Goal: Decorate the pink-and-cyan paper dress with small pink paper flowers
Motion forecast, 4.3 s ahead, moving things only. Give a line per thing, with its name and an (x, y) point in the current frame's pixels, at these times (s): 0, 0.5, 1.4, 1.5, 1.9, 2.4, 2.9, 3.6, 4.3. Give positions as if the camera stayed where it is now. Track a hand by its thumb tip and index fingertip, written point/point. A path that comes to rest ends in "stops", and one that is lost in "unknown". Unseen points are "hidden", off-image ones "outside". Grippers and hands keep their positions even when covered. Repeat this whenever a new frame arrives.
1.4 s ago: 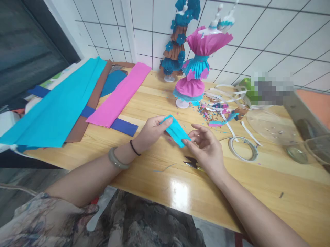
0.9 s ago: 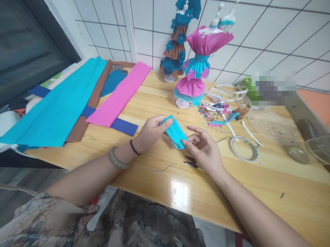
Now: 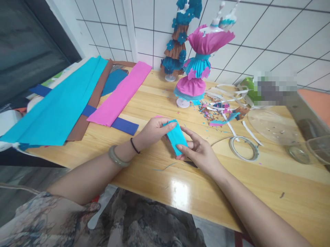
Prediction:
left hand: (177, 125)/(175, 133) (176, 125)/(174, 132) (179, 128)/(174, 137) (178, 128)/(175, 136) (179, 136)/(180, 133) (181, 136)/(180, 137) (180, 132)/(178, 138) (178, 128)/(177, 134) (182, 143)/(182, 138)
right hand: (178, 147)/(180, 128) (176, 154)/(179, 129) (179, 155)/(171, 152) (179, 155)/(171, 152) (181, 146)/(177, 151) (180, 145)/(182, 151) (181, 143)/(181, 149) (181, 143)/(181, 150) (182, 141)/(183, 148)

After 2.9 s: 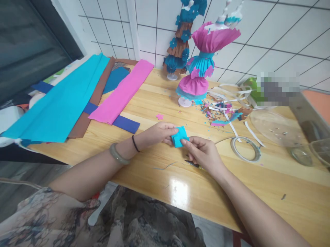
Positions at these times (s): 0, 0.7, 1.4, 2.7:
left hand: (182, 132)/(179, 137) (180, 127)/(179, 133) (183, 142)/(183, 137) (182, 142)/(184, 132)
right hand: (183, 142)/(183, 148) (183, 142)/(182, 149) (184, 141)/(184, 147) (185, 140)/(187, 141)

